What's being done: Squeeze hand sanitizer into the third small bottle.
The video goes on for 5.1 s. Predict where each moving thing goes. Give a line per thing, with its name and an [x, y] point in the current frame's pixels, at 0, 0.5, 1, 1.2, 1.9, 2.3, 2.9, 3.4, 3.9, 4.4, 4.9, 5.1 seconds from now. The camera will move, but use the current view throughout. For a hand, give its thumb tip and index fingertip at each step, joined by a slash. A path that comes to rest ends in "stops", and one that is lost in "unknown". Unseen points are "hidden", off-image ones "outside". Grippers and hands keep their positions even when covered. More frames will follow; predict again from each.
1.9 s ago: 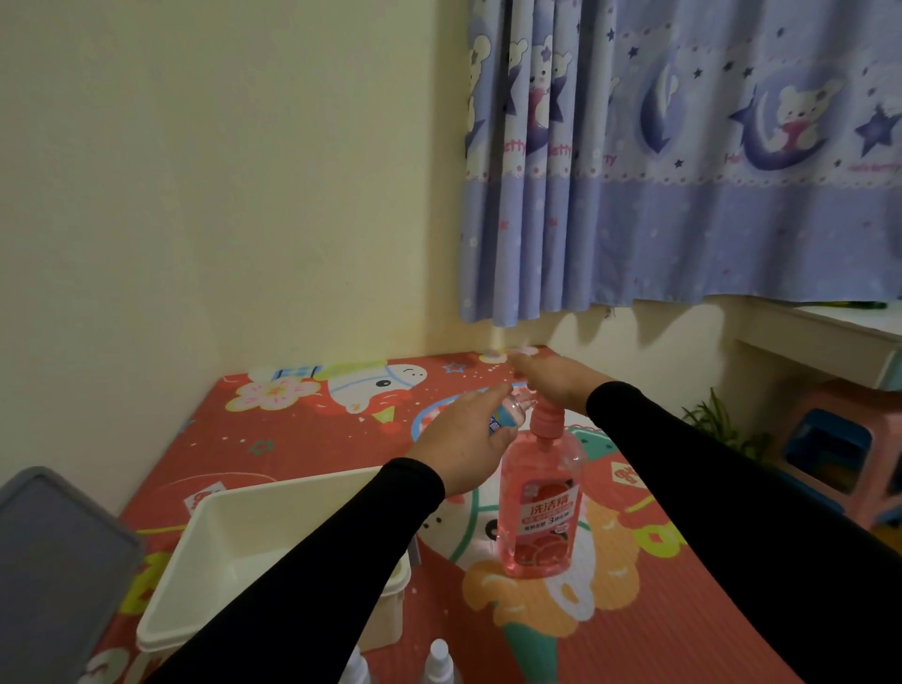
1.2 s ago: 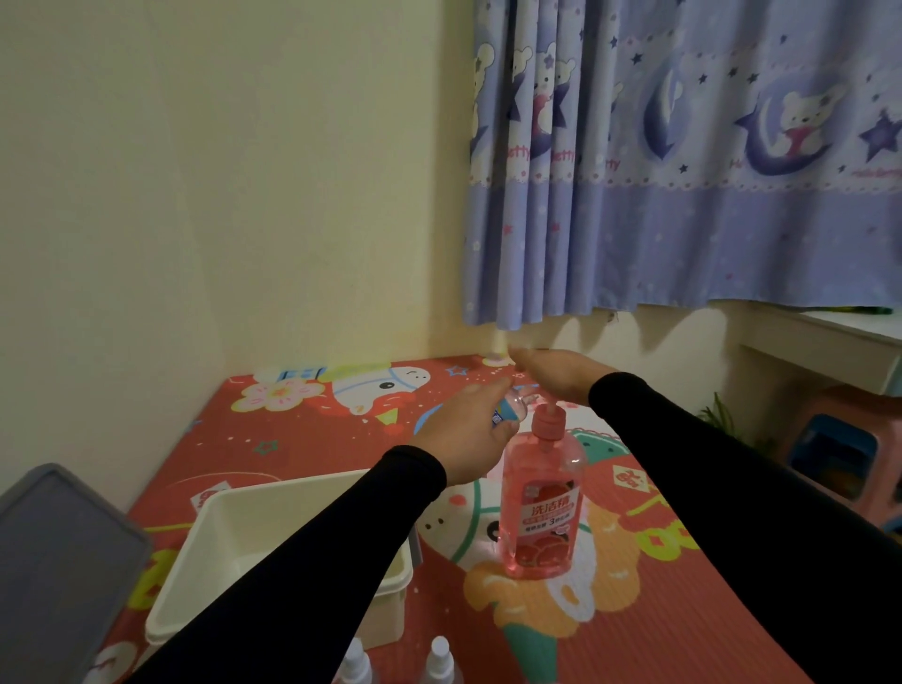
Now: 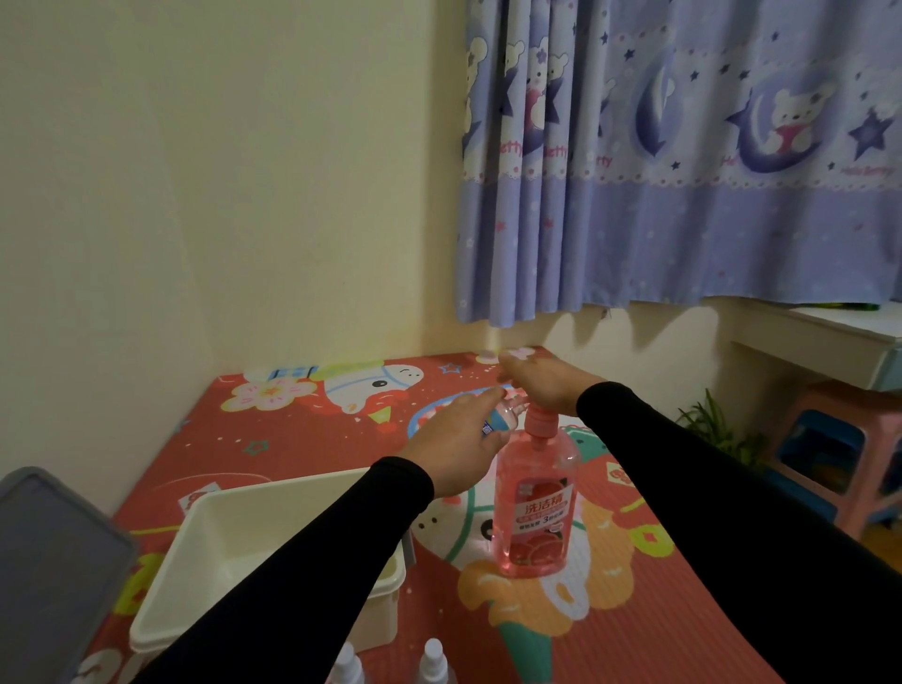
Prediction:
right hand: [504, 359]/[502, 379] [505, 360]/[505, 376] [510, 368]/[507, 374] [496, 342]/[500, 367] [496, 341]/[499, 368] [497, 333]/[501, 360] [497, 331]/[499, 363] [496, 332]/[491, 365] [498, 332]/[488, 368] [496, 329]/[494, 366] [500, 333]/[491, 370] [498, 350]/[489, 383]

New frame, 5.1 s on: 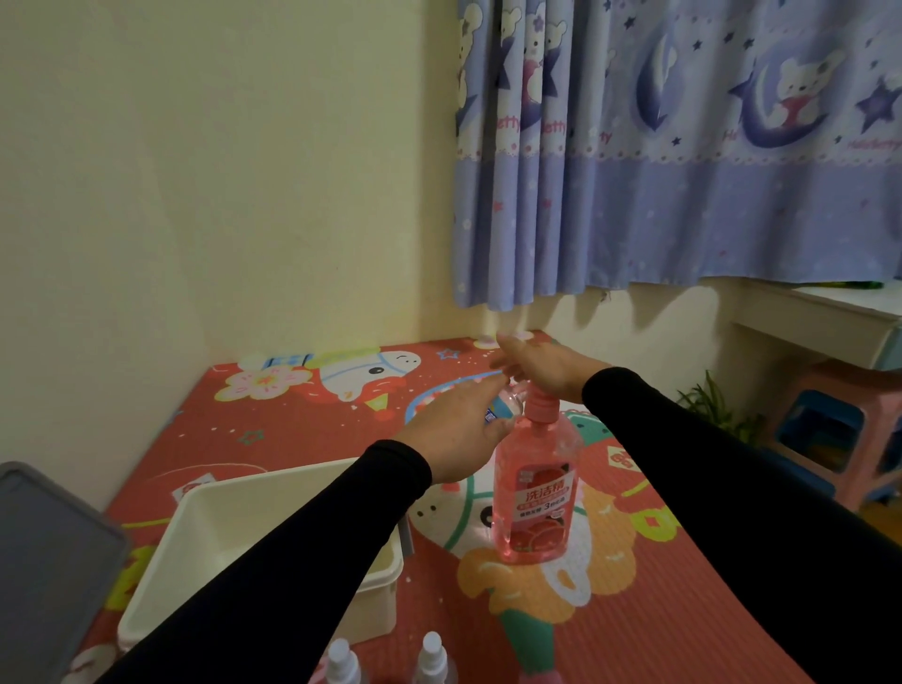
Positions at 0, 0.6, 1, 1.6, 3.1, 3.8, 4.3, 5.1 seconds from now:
right hand: [496, 333]/[487, 368] [494, 334]/[486, 364] [496, 334]/[486, 367] [499, 334]/[489, 367] [497, 332]/[489, 368] [497, 311]/[495, 348] [493, 310]/[496, 349] [497, 331]/[490, 368]

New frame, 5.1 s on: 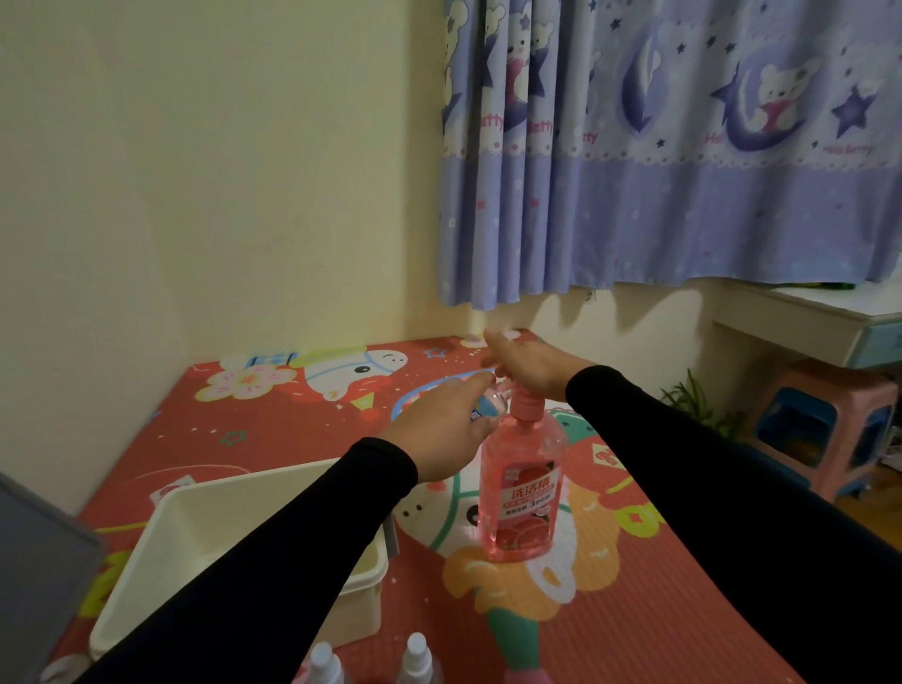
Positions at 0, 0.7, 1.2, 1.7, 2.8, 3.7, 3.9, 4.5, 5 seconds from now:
right hand: [483, 329]/[477, 367] [483, 319]/[478, 358] [482, 314]/[479, 358] [481, 315]/[477, 359] [484, 301]/[480, 349] [483, 321]/[479, 362] [483, 299]/[482, 348] [485, 314]/[478, 357] [486, 310]/[479, 355]

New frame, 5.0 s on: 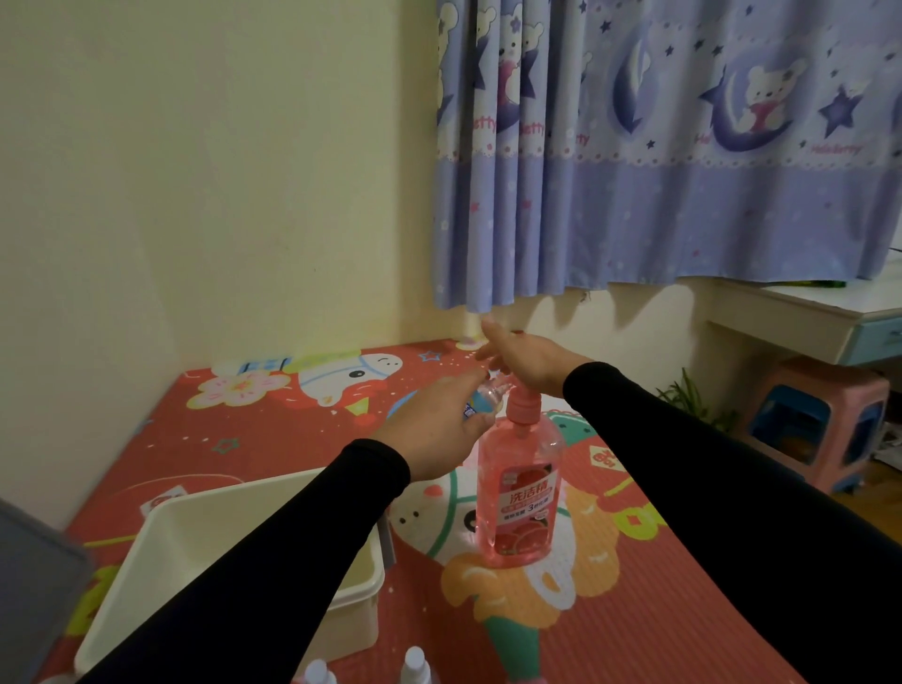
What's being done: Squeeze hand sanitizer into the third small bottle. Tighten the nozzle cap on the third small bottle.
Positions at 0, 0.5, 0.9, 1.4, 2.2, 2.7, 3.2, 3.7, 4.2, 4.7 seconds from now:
small clear bottle with blue label: [479, 405] [479, 403] [480, 397] [480, 397] [478, 405] [468, 404] [452, 418] [424, 434] [320, 511] [151, 659]
left hand: [497, 405]/[493, 365] [496, 405]/[494, 366] [497, 399]/[493, 354] [496, 400]/[492, 354] [497, 409]/[492, 371] [492, 404]/[486, 368] [481, 413]/[476, 381] [452, 413]/[441, 380] [349, 481]/[333, 435] [180, 625]/[170, 550]
right hand: [481, 314]/[475, 359] [478, 316]/[473, 363] [478, 304]/[476, 349] [479, 303]/[475, 351] [485, 320]/[474, 360] [493, 296]/[488, 325] [512, 283]/[499, 318] [518, 293]/[517, 320] [486, 396]/[470, 390] outside/[262, 634]

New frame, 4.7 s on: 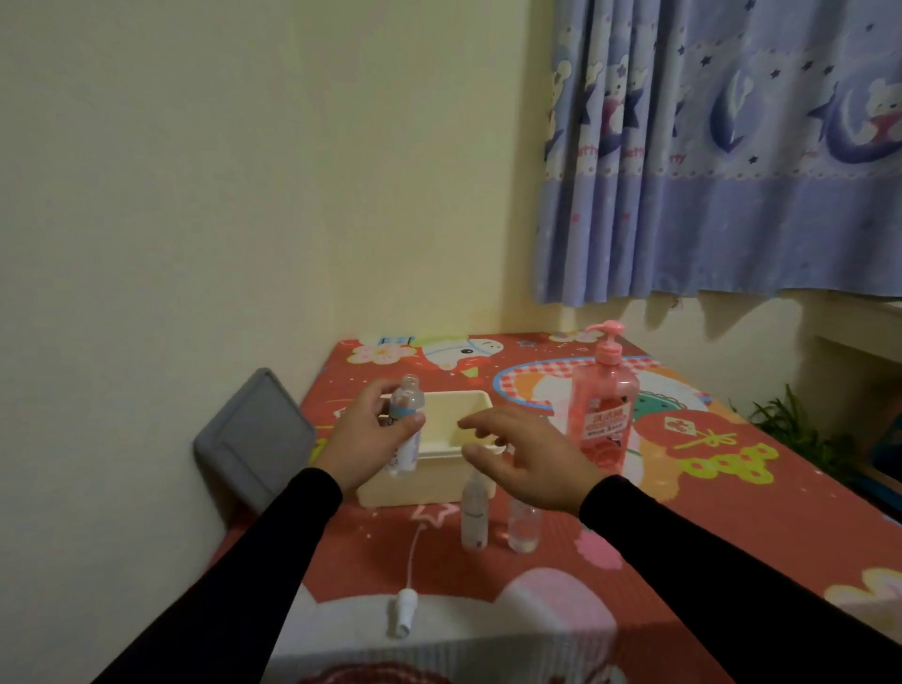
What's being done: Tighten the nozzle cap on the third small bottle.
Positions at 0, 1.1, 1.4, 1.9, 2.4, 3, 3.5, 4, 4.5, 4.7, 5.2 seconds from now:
small clear bottle with blue label: [404, 429] [346, 480] [354, 480] [380, 487] [393, 477] [404, 474] [408, 464] [418, 460] stops
white spray nozzle cap with tube: [406, 608] [385, 553] [434, 391] [463, 349] [434, 381] [428, 404] [431, 393] [438, 387] [431, 386] [433, 385] [437, 393]
left hand: [420, 413]/[410, 384] [365, 463]/[353, 433] [373, 464]/[360, 435] [401, 475]/[387, 446] [413, 462]/[397, 432] [426, 455]/[413, 429] [425, 437]/[429, 417] [438, 433]/[431, 409] [431, 428]/[426, 401] [431, 431]/[425, 405] [435, 435]/[429, 408]
right hand: [465, 443]/[459, 422] [383, 557]/[365, 544] [428, 401]/[418, 384] [459, 350]/[458, 333] [429, 386]/[422, 365] [425, 403]/[413, 389] [430, 392]/[410, 384] [412, 393]/[424, 393] [429, 385]/[410, 395] [417, 392]/[422, 399] [428, 386]/[408, 384]

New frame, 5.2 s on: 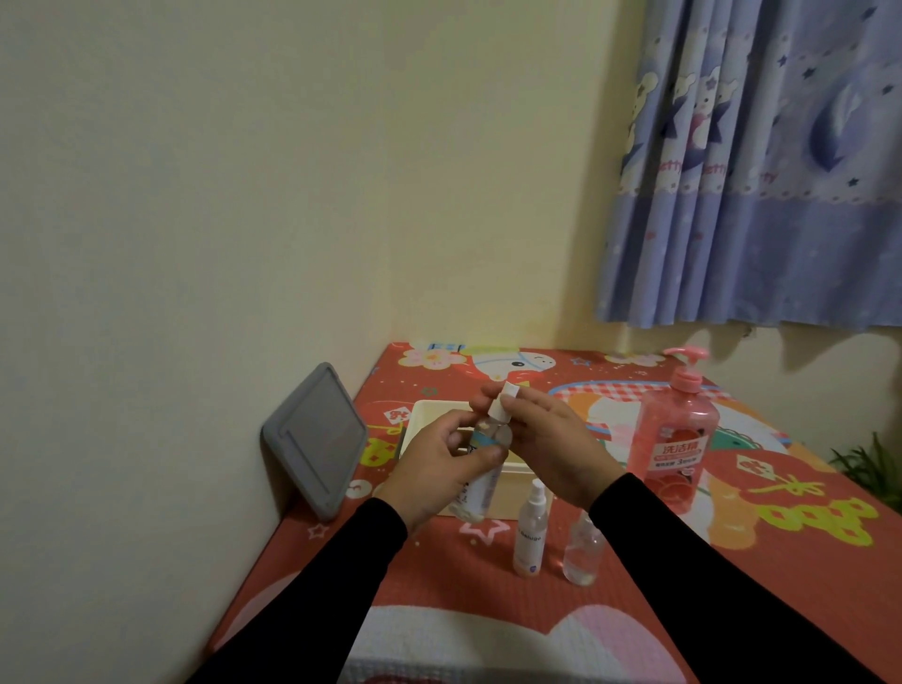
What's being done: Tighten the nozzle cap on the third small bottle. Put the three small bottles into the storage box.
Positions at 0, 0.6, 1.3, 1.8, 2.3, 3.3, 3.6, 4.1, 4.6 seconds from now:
small clear bottle with blue label: [482, 468] [485, 467] [487, 470] [482, 463] [488, 464] [485, 446] [485, 462] [470, 459] [478, 427]
white spray nozzle cap with tube: [503, 403] [511, 399] [511, 398] [504, 400] [505, 394] [503, 392] [500, 403] [477, 401] [484, 371]
left hand: [504, 447]/[498, 419] [512, 448]/[497, 420] [515, 445]/[500, 425] [506, 448]/[495, 426] [501, 439]/[511, 428] [508, 430]/[499, 420] [510, 444]/[494, 436] [489, 436]/[481, 424] [494, 402]/[488, 390]
right hand: [501, 396]/[480, 391] [482, 396]/[510, 417] [484, 394]/[476, 397] [489, 403]/[481, 401] [494, 399]/[479, 398] [488, 387]/[486, 415] [487, 401]/[489, 425] [585, 425]/[582, 410] [583, 499]/[585, 483]

